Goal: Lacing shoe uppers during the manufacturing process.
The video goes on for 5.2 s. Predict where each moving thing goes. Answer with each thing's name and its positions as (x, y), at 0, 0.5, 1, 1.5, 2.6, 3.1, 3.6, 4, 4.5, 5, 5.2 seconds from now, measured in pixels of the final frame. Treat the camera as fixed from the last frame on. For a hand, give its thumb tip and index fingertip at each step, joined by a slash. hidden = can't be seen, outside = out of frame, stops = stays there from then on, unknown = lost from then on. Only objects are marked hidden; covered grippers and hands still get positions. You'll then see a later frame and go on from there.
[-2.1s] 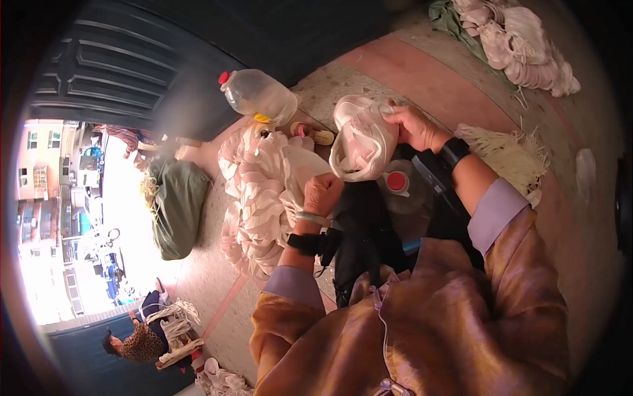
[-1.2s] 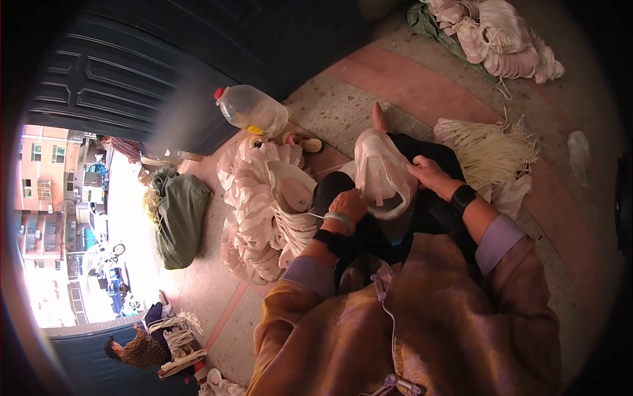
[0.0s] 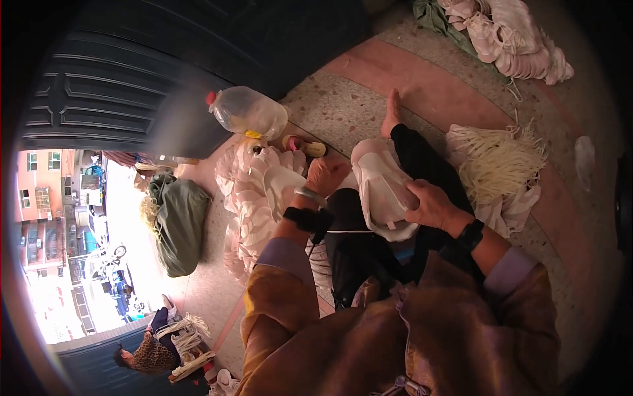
flat cream shoelace: hidden hidden hidden hidden hidden hidden (458, 212) (437, 229) (413, 232) (412, 213) (416, 207)
left hand: (344, 168)/(343, 173) (336, 151)/(339, 148) (375, 220)/(367, 217) (371, 219)/(366, 218) (379, 222)/(371, 222) (370, 223)/(368, 222) (413, 256)/(426, 221) (375, 264)/(376, 264) (397, 246)/(398, 244) (384, 238)/(386, 239) (386, 234)/(387, 235)
right hand: (408, 215)/(408, 185) (415, 219)/(418, 188) (412, 207)/(412, 191) (410, 204)/(410, 202) (472, 181)/(471, 180) (471, 181)/(473, 179) (435, 260)/(439, 253) (501, 208)/(501, 209) (435, 223)/(428, 211) (442, 193)/(445, 193) (446, 179)/(452, 179)

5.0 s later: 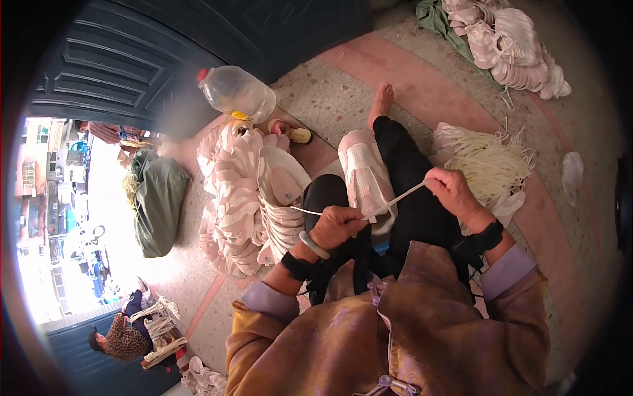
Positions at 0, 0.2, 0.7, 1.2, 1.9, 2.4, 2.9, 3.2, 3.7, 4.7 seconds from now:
flat cream shoelace: (394, 201) (398, 195) (371, 186) (369, 173) stops
left hand: (363, 225)/(365, 226) (365, 221)/(366, 221) (370, 198)/(368, 195) (353, 180)/(345, 177) (357, 177)/(349, 174) (356, 177)/(349, 176) (360, 181)/(351, 178) stops
right hand: (426, 183)/(429, 183) (431, 170)/(436, 171) (369, 193)/(368, 185) (371, 174)/(371, 173) (370, 169)/(373, 168) (371, 171)/(373, 169) (373, 176)/(375, 174) stops

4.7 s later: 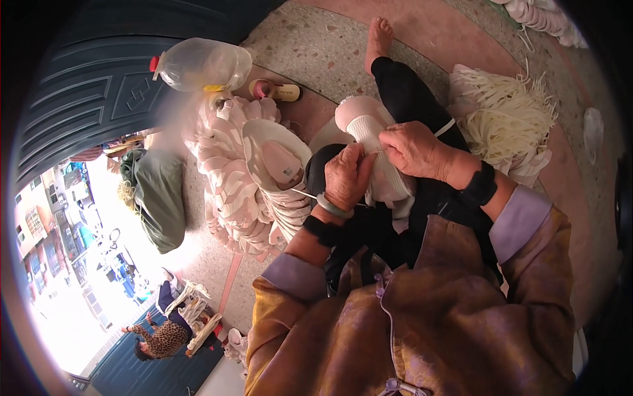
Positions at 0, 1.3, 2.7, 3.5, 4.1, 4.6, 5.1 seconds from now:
flat cream shoelace: (380, 144) (381, 146) (370, 147) (380, 140) (383, 136) (386, 140) (324, 162)
left hand: (371, 158)/(364, 153) (373, 155)/(362, 157) (369, 157)/(357, 153) (373, 154)/(364, 149) (381, 146)/(372, 145) (376, 150)/(370, 149) (220, 222)/(220, 224)
right hand: (390, 147)/(393, 147) (390, 144)/(395, 144) (378, 144)/(379, 136) (382, 137)/(383, 134) (386, 137)/(388, 136) (385, 143)/(391, 137) (383, 156)/(389, 136)

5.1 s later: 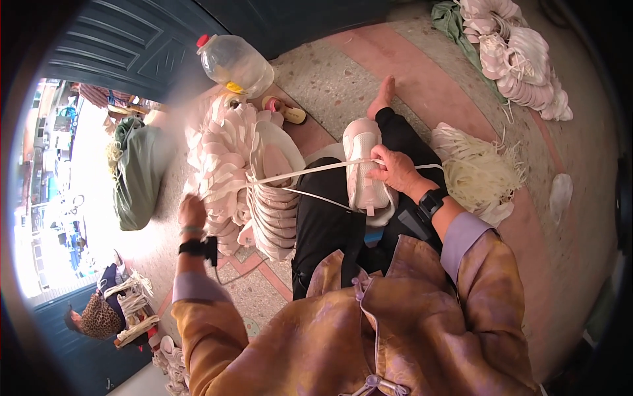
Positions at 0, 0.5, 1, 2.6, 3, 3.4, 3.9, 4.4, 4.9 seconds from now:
flat cream shoelace: (316, 169) (354, 163) (366, 158) (368, 152) (376, 163) (368, 159) stops
left hand: (202, 201)/(201, 204) (328, 179)/(327, 162) (285, 164)/(283, 164) (66, 190)/(66, 198) (142, 181)/(143, 189) (336, 177)/(338, 183) (345, 168)/(347, 176) stops
right hand: (368, 174)/(376, 158) (370, 171)/(378, 157) (443, 158)/(449, 161) unknown

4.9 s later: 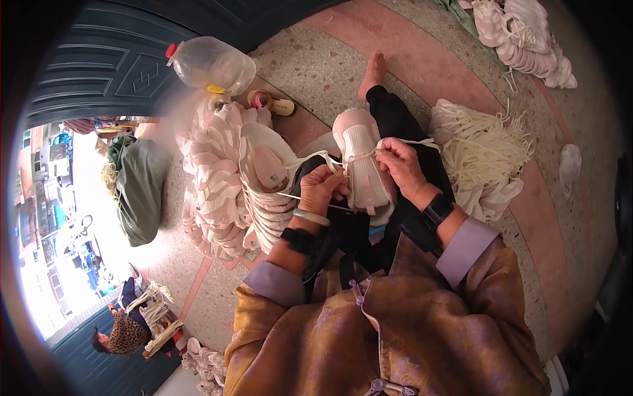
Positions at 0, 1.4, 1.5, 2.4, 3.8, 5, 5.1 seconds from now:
pale pink shoe upper: (363, 163) (360, 161) (359, 161) (362, 162) (357, 152) stops
left hand: (341, 172)/(344, 174) (343, 154)/(342, 157) (342, 153)/(342, 156) (351, 153)/(344, 154) (347, 165)/(335, 154) (346, 167)/(345, 157) (346, 166)/(345, 156)
right hand: (379, 152)/(379, 155) (367, 173)/(358, 157) (367, 174)/(357, 157) (369, 172)/(360, 155) (354, 164)/(351, 147) (354, 162)/(357, 157) (354, 162)/(357, 158)

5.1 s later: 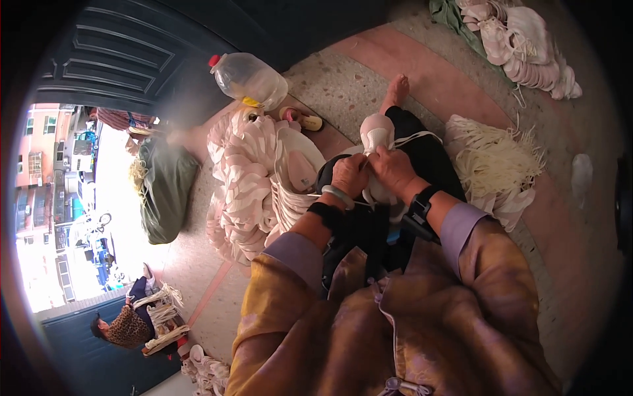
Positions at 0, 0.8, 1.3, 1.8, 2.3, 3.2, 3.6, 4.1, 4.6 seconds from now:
flat cream shoelace: (372, 151) (402, 173) (393, 171) (400, 184) (393, 186) (393, 151) (394, 149) stops
left hand: (367, 168)/(365, 159) (374, 167)/(368, 149) (364, 158)/(363, 154) (362, 154)/(361, 152) (359, 162)/(355, 157) (388, 162)/(362, 137) (389, 167)/(368, 139) (390, 168)/(367, 139) (389, 160)/(387, 156)
right hand: (373, 164)/(376, 160) (500, 249)/(506, 253) (413, 185)/(411, 178) (474, 248)/(475, 249) (444, 191)/(446, 186) (395, 172)/(394, 150) (401, 167)/(391, 149) (402, 168)/(397, 153) (400, 163)/(394, 157)

